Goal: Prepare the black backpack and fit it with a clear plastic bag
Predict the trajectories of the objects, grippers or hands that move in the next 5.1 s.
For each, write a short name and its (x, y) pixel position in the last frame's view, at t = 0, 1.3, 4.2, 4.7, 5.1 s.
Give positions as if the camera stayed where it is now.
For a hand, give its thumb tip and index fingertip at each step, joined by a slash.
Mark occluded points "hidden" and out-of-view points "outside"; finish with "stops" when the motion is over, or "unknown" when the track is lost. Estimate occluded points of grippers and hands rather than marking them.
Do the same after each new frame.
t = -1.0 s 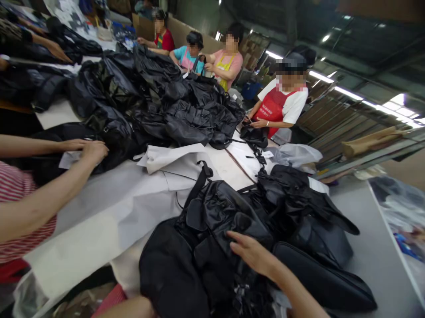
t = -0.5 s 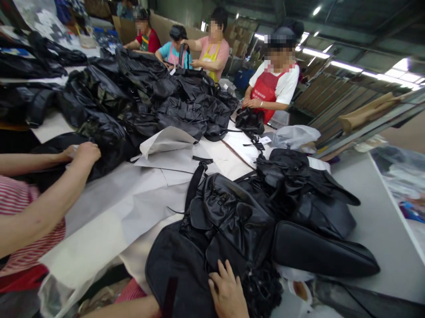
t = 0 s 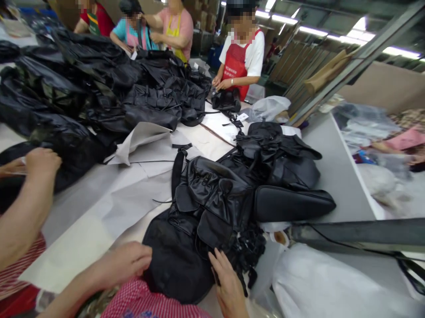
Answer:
black leather backpack: (201, 215) (200, 221) (194, 226) stops

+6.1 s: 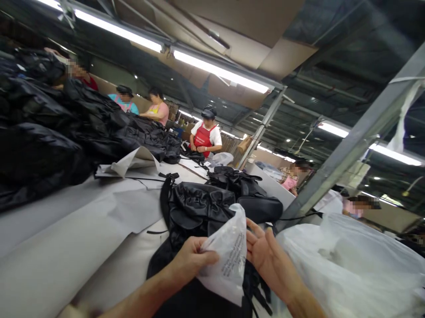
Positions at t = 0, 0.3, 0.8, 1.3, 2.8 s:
black leather backpack: (196, 230) (196, 230) (196, 230) (196, 230) (208, 231)
clear plastic bag: (227, 256) (217, 265) (216, 275) (215, 283) (192, 290)
left hand: (221, 262)/(215, 262) (214, 269)/(205, 266) (201, 262)/(196, 262) (190, 248)/(186, 249) (210, 310)/(208, 276)
right hand: (264, 228)/(243, 223) (221, 255)/(219, 242) (230, 261)/(225, 260) (235, 272)/(232, 270) (217, 241)/(204, 232)

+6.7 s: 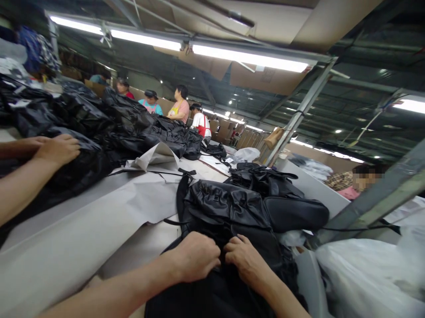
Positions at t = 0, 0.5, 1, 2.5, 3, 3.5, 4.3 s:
black leather backpack: (222, 237) (221, 241) (211, 240) (210, 242) (214, 241) (209, 235) (210, 244)
short black strap with metal buckle: hidden hidden hidden (223, 292) (221, 292) (217, 276) (197, 304)
left hand: (216, 263)/(211, 264) (194, 243)/(200, 250) (180, 231)/(191, 237) outside outside outside (189, 311)/outside
right hand: (232, 261)/(225, 268) (253, 272)/(238, 255) (236, 263)/(229, 251) (219, 285)/(222, 286) (217, 287)/(219, 291) (208, 276)/(218, 276) (193, 306)/(201, 311)

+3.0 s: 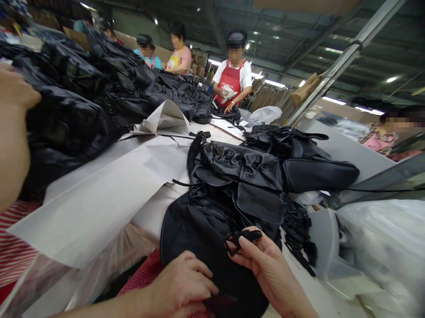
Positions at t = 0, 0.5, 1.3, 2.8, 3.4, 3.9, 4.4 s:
short black strap with metal buckle: (242, 240) (240, 228) (221, 249) (203, 310) (207, 302) (205, 300) (207, 303)
left hand: (209, 309)/(215, 311) (215, 279)/(217, 282) (216, 256)/(214, 274) outside outside outside (201, 314)/(198, 306)
right hand: (240, 237)/(240, 238) (231, 229)/(240, 229) (217, 250)/(225, 254) outside/(207, 304) (211, 317)/(208, 299) (206, 315)/(203, 304) (216, 306)/(211, 294)

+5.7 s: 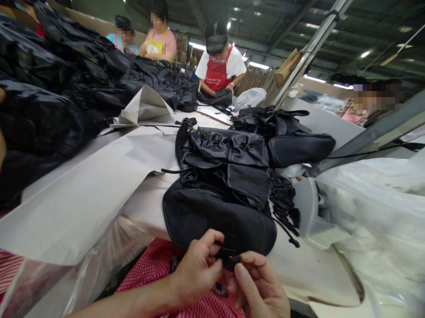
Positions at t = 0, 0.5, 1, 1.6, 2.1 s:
left hand: (234, 262)/(229, 249) (220, 267)/(225, 245) (214, 262)/(227, 251) (210, 257)/(222, 256) (213, 255)/(221, 261)
right hand: (236, 263)/(240, 259) (233, 260)/(243, 256) (231, 261)/(231, 253) (226, 267)/(232, 259) (227, 259)/(233, 260)

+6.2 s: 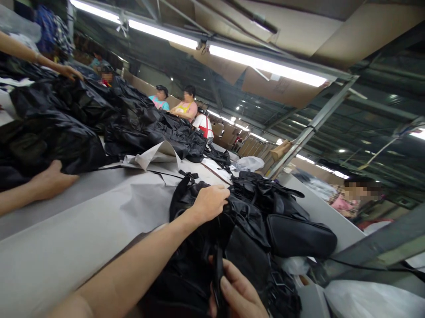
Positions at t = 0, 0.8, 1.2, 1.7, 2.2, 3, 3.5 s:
black leather backpack: (219, 240) (226, 228) (229, 229) (225, 230) stops
short black strap with metal buckle: (218, 274) (234, 239) (238, 230) (231, 229) (230, 228) (232, 227) hidden
left hand: (226, 199)/(224, 201) (231, 207)/(233, 208) (240, 220)/(237, 215) (234, 208)/(230, 213) (232, 208)/(228, 213) (238, 219)/(232, 219) (231, 240)/(233, 223)

